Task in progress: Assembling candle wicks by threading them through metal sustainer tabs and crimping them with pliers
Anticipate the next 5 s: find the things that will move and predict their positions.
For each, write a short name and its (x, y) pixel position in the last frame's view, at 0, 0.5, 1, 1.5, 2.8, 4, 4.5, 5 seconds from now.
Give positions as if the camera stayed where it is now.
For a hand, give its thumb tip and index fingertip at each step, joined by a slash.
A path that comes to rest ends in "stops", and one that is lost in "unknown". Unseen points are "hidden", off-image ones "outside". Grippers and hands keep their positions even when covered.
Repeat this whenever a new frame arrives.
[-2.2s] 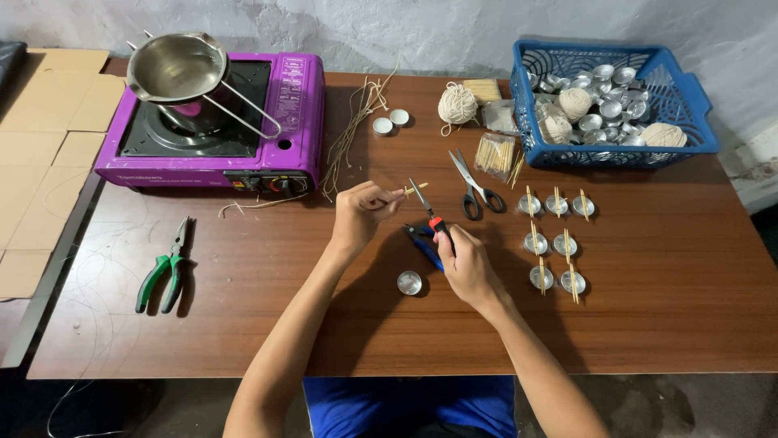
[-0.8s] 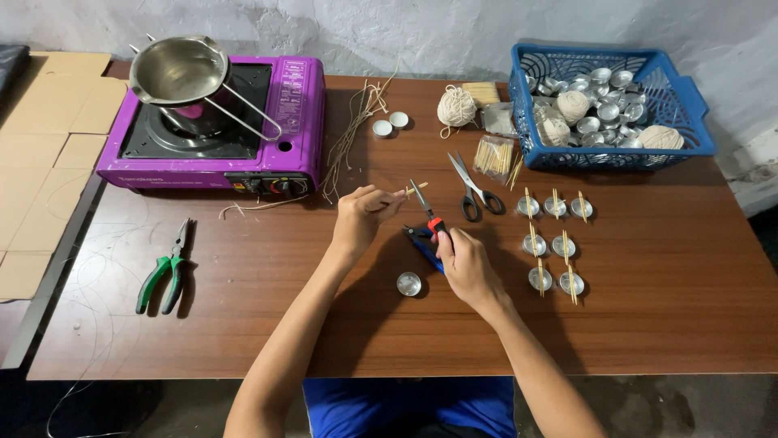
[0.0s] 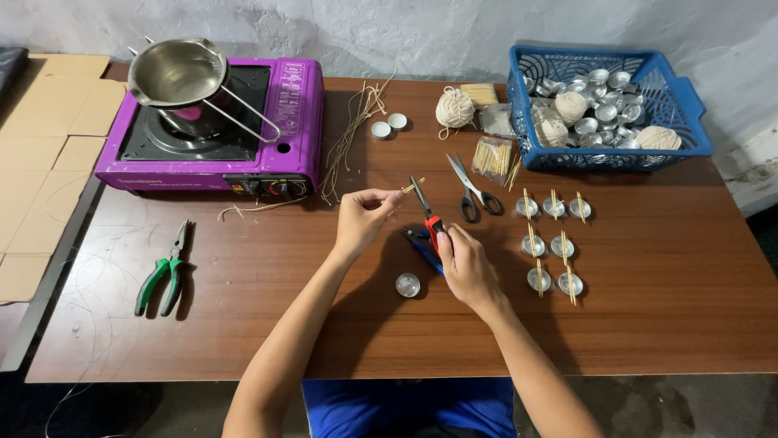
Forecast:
red-handled needle-nose pliers: (433, 221) (433, 223) (434, 222) (428, 186) (421, 188) stops
wired toothpick wick holder: (411, 186) (410, 189) (406, 186) (398, 179) (416, 216) (413, 275) (408, 289) (409, 289)
left hand: (402, 197)/(402, 192) (401, 194)/(401, 193) (397, 194)/(396, 195) (391, 187)/(390, 188) (414, 221)/(416, 222) (408, 265)/(416, 248) (408, 276)/(413, 255) (409, 278)/(415, 258)
right hand: (440, 234)/(441, 249) (436, 236)/(438, 244) (436, 235)/(439, 245) (422, 198)/(438, 207) (425, 219)/(421, 213) (415, 296)/(417, 297) (408, 309)/(408, 309) (407, 309)/(408, 310)

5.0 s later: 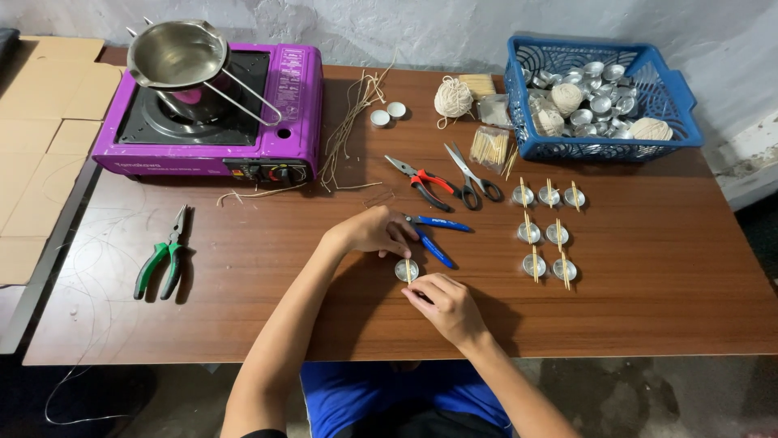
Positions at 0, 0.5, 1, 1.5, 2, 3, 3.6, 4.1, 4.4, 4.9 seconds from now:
wired toothpick wick holder: (408, 270) (409, 271) (408, 270) (408, 270) (408, 268) (503, 225) (611, 221) (597, 224) (592, 231) (592, 231)
aluminium tealight cup: (406, 270) (406, 270) (406, 270) (406, 270) (406, 267) (504, 225) (609, 220) (596, 223) (590, 230) (590, 230)
left hand: (408, 259)/(415, 240) (407, 258)/(413, 242) (395, 263)/(402, 243) (390, 282)/(391, 238) (399, 290)/(392, 255) (495, 241)/(476, 223) (497, 211)/(483, 200) (485, 209)/(479, 204) (486, 215)/(480, 210) (485, 206)/(477, 208)
right hand: (407, 289)/(407, 290) (405, 290)/(408, 287) (422, 290)/(423, 269) (418, 285)/(414, 244) (413, 280)/(410, 243) (513, 237)/(516, 194) (620, 236)/(632, 197) (608, 237)/(619, 198) (626, 233)/(631, 198) (618, 100)/(618, 79)

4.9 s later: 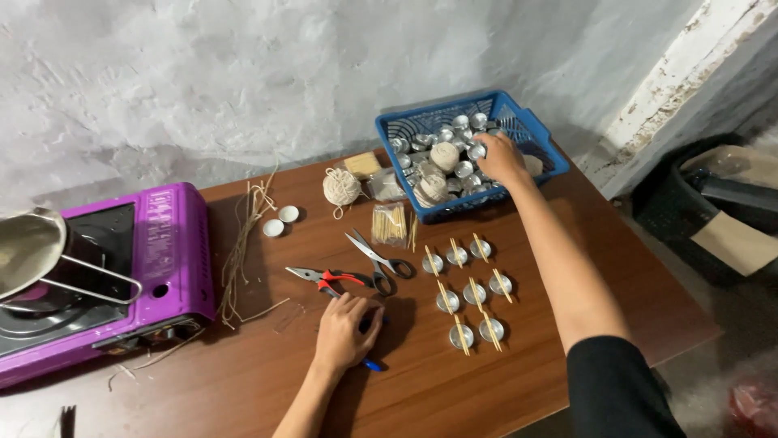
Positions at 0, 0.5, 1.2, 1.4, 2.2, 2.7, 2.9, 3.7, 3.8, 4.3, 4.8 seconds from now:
aluminium tealight cup: hidden hidden (366, 304) (325, 376) (319, 382) stops
blue-handled wire cutters: (371, 363) (371, 363) (371, 363) (371, 363) (371, 363) (371, 363) (371, 363) (340, 335) (342, 328) (328, 346) (330, 345)
thin copper wire: (289, 318) (289, 318) hidden hidden (310, 304) (321, 305) (321, 306) (296, 299) (295, 298) (305, 300) (306, 300)
left hand: (381, 309)/(374, 313) (378, 310)/(373, 308) (325, 304)/(316, 308) (272, 317)/(264, 311) (300, 301)/(293, 298) (308, 317)/(303, 308) (308, 318)/(302, 306) (287, 310)/(280, 304) (286, 309)/(279, 305) (298, 314)/(289, 311) (298, 315)/(290, 311)
right hand: (480, 157)/(474, 138) (484, 152)/(477, 152) (369, 294)/(358, 286) (329, 364)/(324, 361) (306, 327)/(310, 310) (316, 318)/(316, 311) (317, 317)/(317, 312) (345, 365)/(357, 323) (345, 354)/(353, 324) (325, 335)/(314, 359) (321, 333)/(316, 353)

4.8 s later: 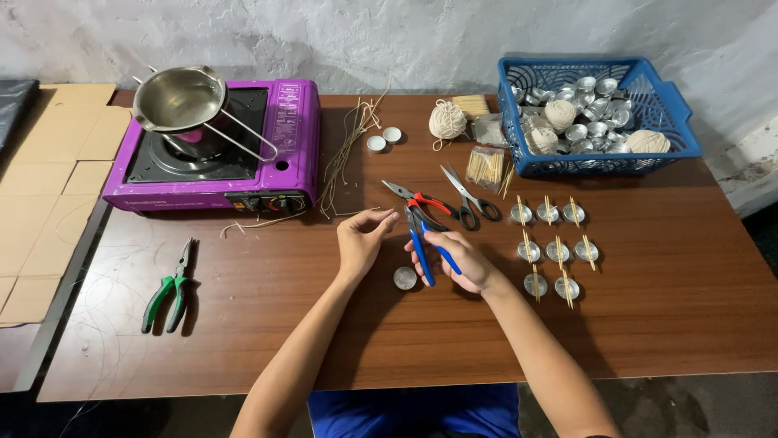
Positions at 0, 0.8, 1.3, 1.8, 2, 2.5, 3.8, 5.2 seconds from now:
thin copper wire: (399, 212) (402, 212) (403, 213) (373, 206) (366, 210) (398, 223) (415, 224) (411, 225)
left hand: (399, 216)/(392, 211) (403, 218)/(396, 212) (402, 222)/(399, 215) (366, 212)/(357, 199) (361, 216)/(358, 195) (396, 227)/(395, 222) (406, 231)/(408, 224) (404, 233)/(403, 230)
right hand: (423, 232)/(411, 250) (419, 231)/(414, 252) (420, 234)/(418, 255) (428, 228)/(424, 248) (426, 230)/(422, 251) (425, 231)/(412, 251) (422, 235)/(424, 218) (484, 178)/(478, 179)

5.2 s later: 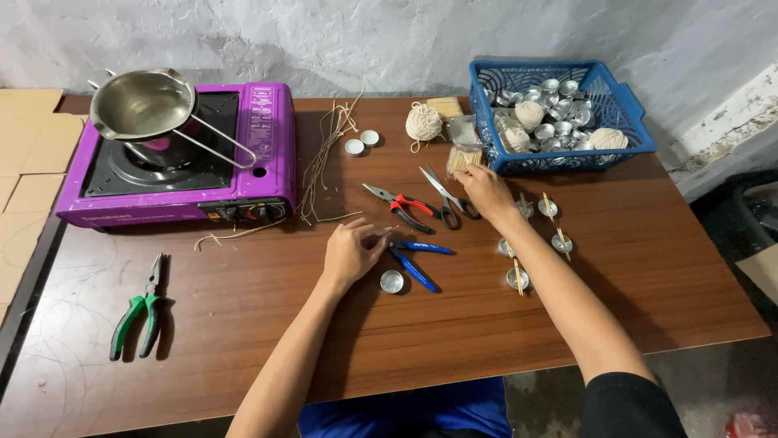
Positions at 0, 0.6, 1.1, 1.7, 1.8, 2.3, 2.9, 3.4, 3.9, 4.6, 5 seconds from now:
wooden toothpick: hidden hidden hidden hidden hidden (453, 184) (407, 231) (402, 222) (387, 215) (403, 226) (393, 217)
wooden toothpick: hidden hidden hidden hidden hidden (456, 185) (402, 247) (441, 290) (438, 283) (407, 228) (395, 218)
left hand: (389, 237)/(388, 234) (388, 238)/(387, 236) (389, 236)/(387, 235) (389, 237)/(388, 235) (389, 237)/(388, 235) (387, 232)/(389, 227) (411, 234)/(410, 227) (404, 230)/(401, 224) (390, 220)/(389, 216) (407, 225)/(402, 221) (400, 222)/(394, 217)
right hand: (462, 179)/(457, 180) (459, 176)/(454, 179) (458, 172)/(460, 176) (454, 170)/(457, 169) (453, 171)/(456, 170) (446, 184)/(446, 184) (409, 223)/(408, 221) (409, 222)/(411, 216) (436, 287)/(441, 295) (404, 222)/(404, 219) (393, 234)/(395, 217)

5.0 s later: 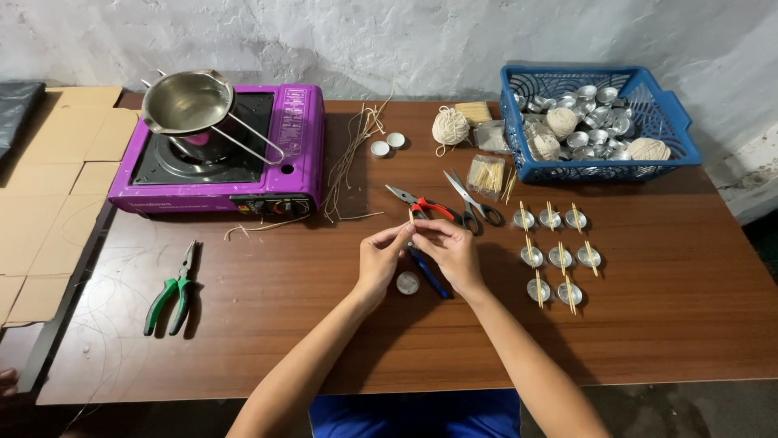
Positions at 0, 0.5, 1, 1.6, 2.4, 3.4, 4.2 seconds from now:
wooden toothpick: (411, 220) (413, 221) (419, 220) (424, 225) (422, 232) stops
wooden toothpick: (412, 221) (415, 221) (425, 221) (431, 225) (426, 233) stops
left hand: (417, 226)/(412, 220) (420, 229)/(419, 226) (420, 226)/(422, 224) (416, 234)/(418, 224) (419, 233)/(423, 233) (420, 242)/(416, 217) (420, 232)/(419, 231)
right hand: (409, 237)/(413, 221) (416, 236)/(416, 222) (421, 231)/(423, 215) (431, 234)/(428, 216) (430, 241)/(424, 228) (426, 242)/(419, 230) (423, 237)/(420, 228)

